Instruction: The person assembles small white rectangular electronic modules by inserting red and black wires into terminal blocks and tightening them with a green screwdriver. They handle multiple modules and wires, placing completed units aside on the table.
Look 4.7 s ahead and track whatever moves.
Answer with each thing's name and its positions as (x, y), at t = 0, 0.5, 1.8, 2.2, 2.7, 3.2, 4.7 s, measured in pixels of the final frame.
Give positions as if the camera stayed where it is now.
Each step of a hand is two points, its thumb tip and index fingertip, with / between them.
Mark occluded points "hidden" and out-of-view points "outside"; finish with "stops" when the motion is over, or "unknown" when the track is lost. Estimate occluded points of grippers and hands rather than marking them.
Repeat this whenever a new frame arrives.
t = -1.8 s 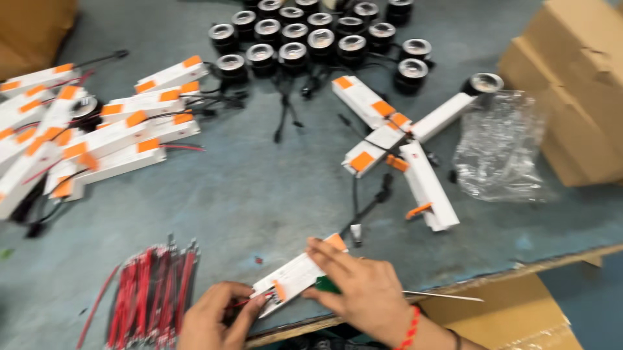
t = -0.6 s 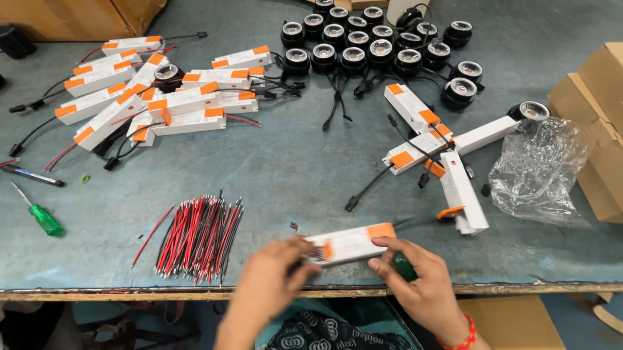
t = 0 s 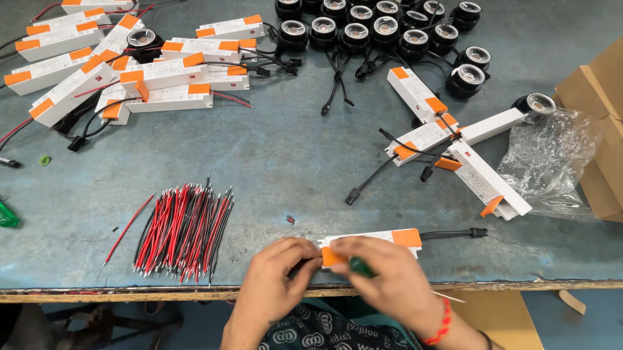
white module with orange end caps: (370, 247) (373, 246) (377, 256) (375, 259) (163, 110) (176, 100) (176, 100)
white module with orange end caps: (422, 139) (422, 139) (422, 139) (422, 139) (422, 139) (422, 139) (315, 160)
white module with orange end caps: (488, 179) (488, 179) (488, 179) (488, 179) (488, 179) (488, 179) (441, 146)
long green-handled screwdriver: (385, 276) (364, 300) (408, 284) (407, 284) (422, 254) (422, 254) (410, 232)
left hand: (316, 262)/(315, 253) (325, 259)/(322, 239) (338, 273)/(328, 247) (342, 278)/(330, 257) (115, 132)/(125, 137) (158, 91)/(110, 72) (334, 174)/(316, 144)
right hand: (339, 270)/(339, 248) (361, 307)/(334, 263) (367, 275)/(374, 241) (363, 280)/(370, 245) (398, 244)/(402, 234) (394, 241)/(399, 229) (418, 164)/(406, 159)

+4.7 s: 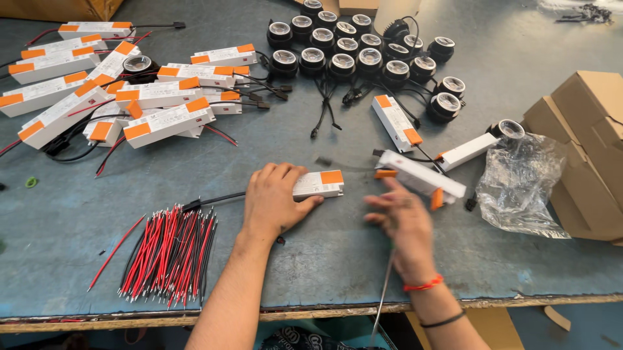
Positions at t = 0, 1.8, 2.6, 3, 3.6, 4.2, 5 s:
white module with orange end caps: (302, 186) (327, 253) (312, 228) (314, 230) (310, 226) (297, 239) (282, 219)
long green-handled screwdriver: (392, 258) outside (437, 338) (489, 321) (418, 241) (421, 245) (454, 248)
short red wire: (116, 251) (116, 251) (116, 251) (116, 251) (116, 251) (116, 251) (100, 213)
left hand: (320, 200)/(303, 170) (337, 227)/(325, 226) (342, 224)/(329, 228) (361, 271)/(330, 240) (345, 232)/(328, 220) (286, 255)/(305, 220) (95, 217)/(88, 220)
right hand: (399, 193)/(388, 188) outside outside/(440, 325) (495, 338)/(481, 309) (423, 263)/(417, 245) (427, 269)/(421, 248) (495, 269)/(501, 262)

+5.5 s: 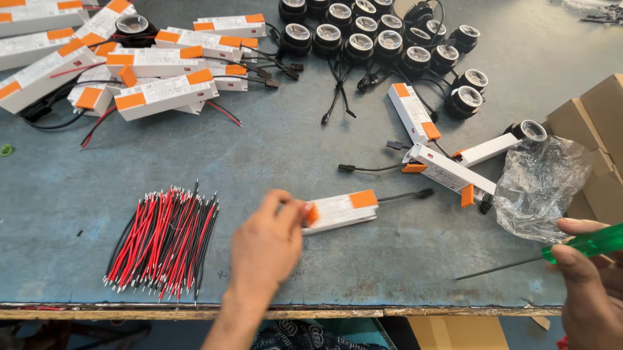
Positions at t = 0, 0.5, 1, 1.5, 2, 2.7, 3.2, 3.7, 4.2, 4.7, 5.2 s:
white module with orange end caps: (331, 212) (373, 237) (371, 237) (371, 236) (373, 234) (372, 234) (373, 232) (369, 236) (352, 241) stops
long green-handled screwdriver: (550, 256) (573, 238) (475, 212) (465, 209) (466, 209) (443, 223) (444, 222) (470, 186) (376, 209) (431, 209) (491, 221)
short red wire: (203, 211) (333, 239) (335, 248) (334, 245) (336, 242) (334, 241) (338, 240) (342, 240) (282, 220) stops
left hand: (306, 214)/(305, 209) (330, 244)/(326, 238) (336, 259)/(328, 254) (335, 259)/(328, 254) (336, 258)/(329, 254) (336, 257)/(329, 253) (341, 253)/(333, 257) (344, 258)/(335, 239) (216, 237)/(211, 222) (208, 230)/(194, 235) (226, 240)/(228, 225)
right hand: (563, 249)/(567, 243) (508, 260)/(511, 248) (392, 236)/(403, 224) (385, 234)/(394, 222) (388, 234)/(399, 222) (374, 238)/(384, 229) (374, 238)/(382, 228) (405, 227)/(404, 218) (390, 236)/(380, 246) (418, 261)/(405, 253) (424, 250)/(427, 236)

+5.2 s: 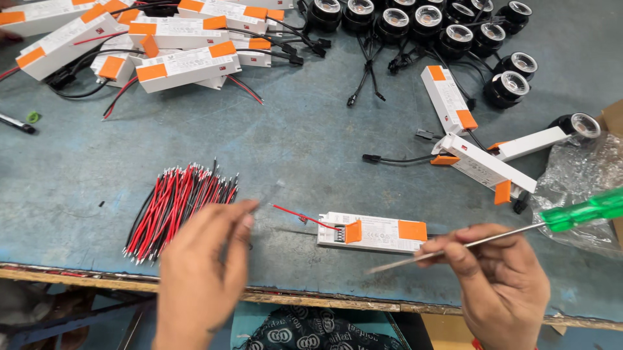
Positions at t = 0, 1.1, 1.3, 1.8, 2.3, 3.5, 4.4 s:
long green-handled screwdriver: (540, 225) (446, 202) (432, 206) (436, 209) (555, 188) (464, 217) (447, 230)
short black wire: (265, 197) (329, 231) (330, 230) (332, 229) (333, 228) hidden hidden
left hand: (248, 223)/(250, 208) (321, 239)/(312, 235) (323, 237)/(314, 233) (329, 231)/(321, 229) (323, 236)/(316, 232) (338, 229)/(330, 225) (341, 231)/(332, 226)
right hand: (458, 249)/(461, 234) (378, 218)/(394, 215) (370, 219)/(383, 216) (370, 220)/(387, 217) (446, 222)/(452, 212) (382, 223)/(397, 218) (369, 228)/(386, 225)

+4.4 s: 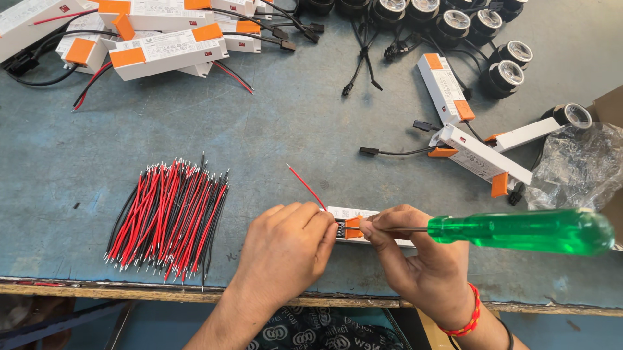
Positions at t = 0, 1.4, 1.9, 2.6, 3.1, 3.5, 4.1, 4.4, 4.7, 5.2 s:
white module with orange end caps: (372, 227) (364, 228) (361, 230) (137, 7) outside outside outside (387, 159) (388, 168) (372, 186)
long green-handled screwdriver: (448, 229) (374, 254) (377, 263) (424, 253) (414, 248) (398, 242) (381, 186) (416, 187) stops
short red wire: (309, 189) (302, 206) (309, 214) outside outside outside outside (420, 49) (417, 76) (399, 113)
short black wire: hidden (327, 231) (320, 229) (148, 75) outside outside (284, 43) (364, 70) (366, 86) (348, 114)
left hand: (336, 230)/(328, 225) (327, 224)/(311, 230) (311, 205)/(296, 225) outside outside (105, 3)/outside (235, 23)/(244, 3) (371, 183)/(407, 167) (364, 182)/(378, 167) (368, 178)/(358, 142)
right hand: (366, 228)/(385, 224) (352, 247)/(372, 209) (350, 252)/(373, 211) (386, 218)/(398, 212) (379, 217)/(393, 210) (369, 217)/(386, 212) (384, 202)/(386, 189) (429, 143)/(386, 138) (382, 151)/(370, 129) (365, 181)/(362, 159)

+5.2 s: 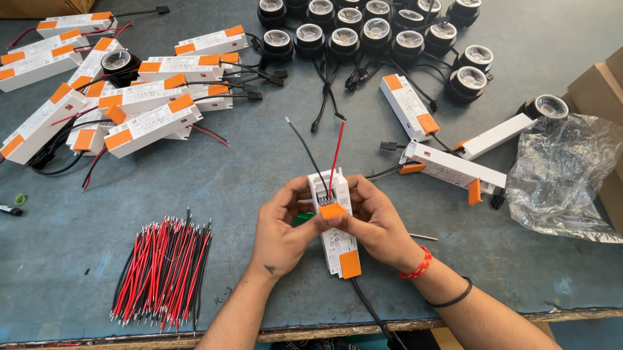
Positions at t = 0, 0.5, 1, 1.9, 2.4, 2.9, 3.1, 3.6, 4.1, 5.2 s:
white module with orange end caps: (153, 125) (153, 125) (153, 125) (153, 125) (153, 125) (158, 133) (155, 150) (157, 171) stops
white module with orange end caps: (335, 224) (340, 235) (350, 243) (328, 267) (174, 191) (122, 118) (126, 128) (141, 147) stops
white module with orange end caps: (455, 167) (455, 167) (455, 167) (455, 167) (455, 167) (455, 167) (455, 167) (452, 169) (343, 250) (309, 267)
short red wire: (337, 157) (343, 163) (360, 183) (342, 180) (77, 139) (67, 125) (68, 129) (65, 160) stops
short black wire: (310, 156) (309, 164) (322, 185) (310, 177) hidden hidden hidden (64, 167) (64, 167) hidden
left hand: (332, 215)/(321, 182) (335, 224)/(330, 208) (343, 236)/(331, 209) (320, 233)/(313, 223) (101, 157)/(112, 155) (80, 124)/(67, 123) (98, 129)/(73, 128) (320, 201)/(312, 179) (333, 230)/(323, 190) (280, 250)/(281, 205)
right hand: (333, 218)/(330, 195) (343, 216)/(334, 194) (355, 231)/(346, 201) (351, 256)/(338, 220) (354, 200)/(342, 198) (356, 197)/(342, 201) (351, 194)/(344, 197) (440, 177)/(448, 149) (364, 230)/(367, 212) (396, 281)/(400, 255)

